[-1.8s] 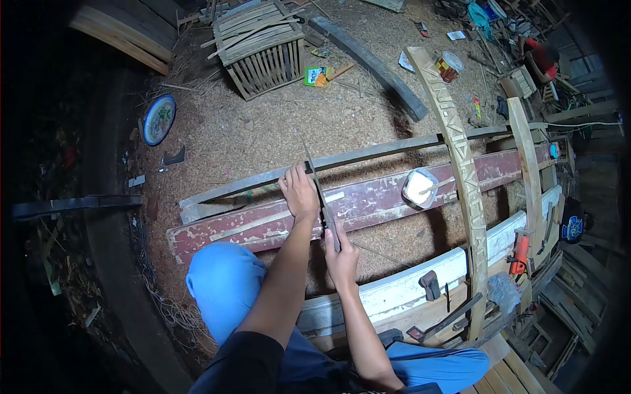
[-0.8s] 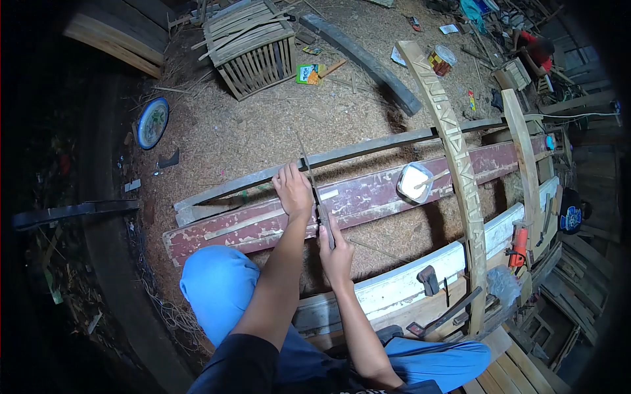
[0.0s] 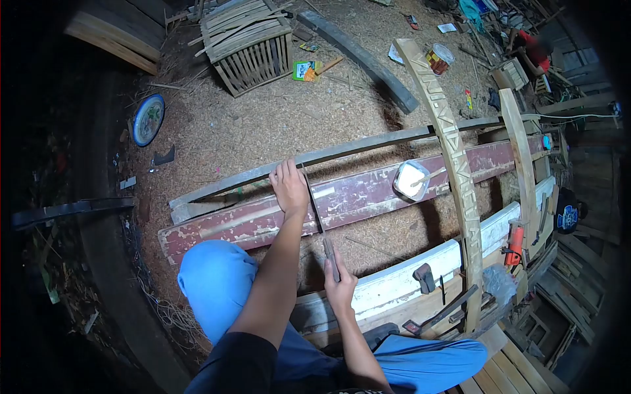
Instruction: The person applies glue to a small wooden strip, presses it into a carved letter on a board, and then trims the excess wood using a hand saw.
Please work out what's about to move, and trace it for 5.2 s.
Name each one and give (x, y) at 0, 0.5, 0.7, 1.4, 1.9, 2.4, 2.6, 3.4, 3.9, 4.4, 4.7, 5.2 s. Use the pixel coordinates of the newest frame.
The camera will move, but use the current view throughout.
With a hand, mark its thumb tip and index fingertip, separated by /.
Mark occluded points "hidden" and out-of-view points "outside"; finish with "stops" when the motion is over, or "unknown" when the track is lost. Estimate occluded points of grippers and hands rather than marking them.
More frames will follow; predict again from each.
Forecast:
hand saw: (322, 230) (320, 209) (321, 222) (319, 214) (320, 217) (323, 226) (323, 224) (325, 232) (327, 238) (328, 244) (315, 199) (320, 206)
right hand: (328, 260)/(335, 245) (328, 238)/(334, 225) (326, 248)/(334, 235) (322, 243)/(329, 227) (326, 245)/(333, 229) (328, 255)/(335, 239) (326, 252)/(335, 236) (332, 261)/(339, 246) (332, 265)/(338, 251) (331, 268)/(338, 256) (320, 227)/(327, 211) (324, 234)/(330, 220)

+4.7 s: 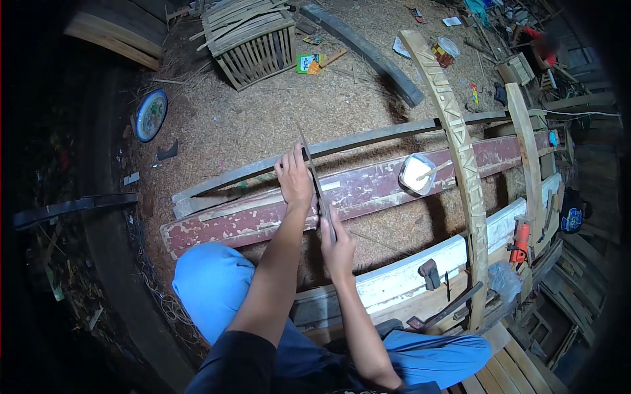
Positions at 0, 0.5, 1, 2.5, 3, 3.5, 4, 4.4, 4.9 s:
hand saw: (318, 193) (323, 200) (323, 203) (324, 210) (329, 222) (332, 221) (342, 231) (331, 210) (324, 203)
right hand: (324, 221)/(331, 205) (328, 229)/(334, 214) (327, 230)/(335, 212) (329, 238)/(335, 223) (336, 251)/(341, 236) (340, 247)/(344, 232) (351, 258)/(357, 247) (337, 237)/(345, 226) (330, 230)/(342, 215)

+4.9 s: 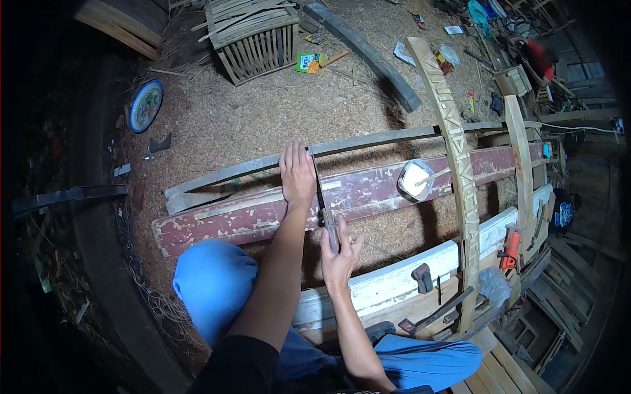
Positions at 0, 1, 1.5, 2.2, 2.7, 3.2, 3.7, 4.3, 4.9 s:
hand saw: (324, 205) (326, 193) (324, 192) (332, 236) (332, 217) (328, 200) (325, 203) (333, 237) (330, 228)
right hand: (329, 232)/(342, 217) (330, 220)/(337, 205) (329, 222)/(336, 208) (336, 264)/(344, 250) (336, 243)/(344, 231) (330, 225)/(337, 215) (332, 227)/(338, 215) (337, 264)/(342, 253) (332, 255)/(339, 244)

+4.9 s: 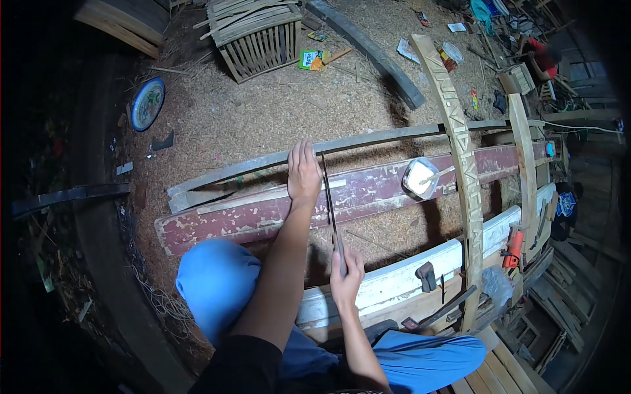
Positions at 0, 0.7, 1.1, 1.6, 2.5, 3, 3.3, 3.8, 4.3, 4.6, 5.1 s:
hand saw: (334, 227) (331, 196) (329, 185) (328, 186) (328, 191) (329, 191) (341, 237) (339, 222) (336, 212) (339, 239) (338, 239)
right hand: (337, 253)/(344, 242) (337, 221)/(343, 208) (332, 212)/(338, 199) (334, 217)/(340, 205) (333, 215)/(341, 202) (334, 222)/(342, 211) (343, 266)/(352, 255) (342, 249)/(352, 238) (341, 236)/(349, 225) (341, 260)/(349, 247) (342, 266)/(350, 254)

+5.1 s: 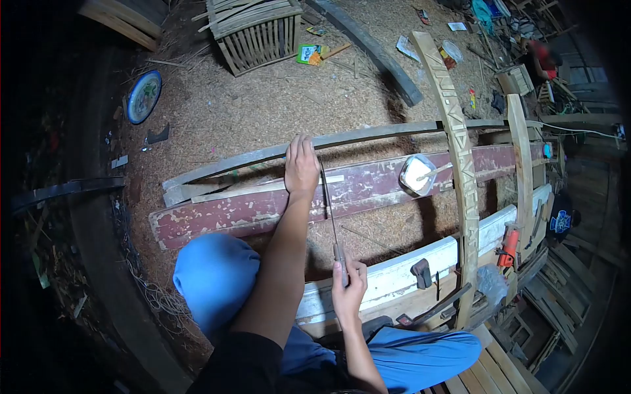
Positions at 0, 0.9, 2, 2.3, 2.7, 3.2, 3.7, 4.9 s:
hand saw: (334, 234) (349, 234) (334, 205) (341, 223) (346, 219) (338, 208) (343, 220) (340, 212)
right hand: (338, 261)/(346, 249) (351, 264)/(361, 254) (340, 229)/(346, 216) (349, 248)/(358, 233) (356, 245)/(363, 232) (346, 234)/(353, 220) (351, 248)/(358, 234) (349, 237)/(356, 225)

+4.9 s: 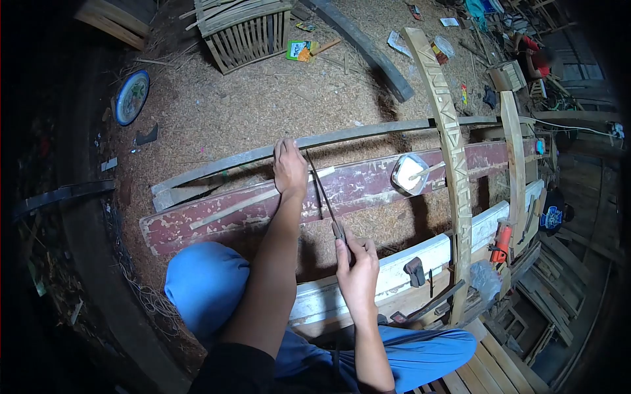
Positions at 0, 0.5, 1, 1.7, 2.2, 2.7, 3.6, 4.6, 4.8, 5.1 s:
hand saw: (332, 216) (331, 222) (342, 228) (337, 219) (342, 227) (332, 213) (332, 217) (330, 223) (332, 216) (332, 210)
right hand: (341, 241)/(348, 228) (340, 249)/(345, 235) (351, 253)/(358, 242) (348, 242)/(353, 229) (353, 253)/(360, 240) (343, 237)/(349, 222) (342, 242)/(347, 226) (333, 249)/(340, 234) (340, 241)/(345, 226) (342, 234)/(346, 220)

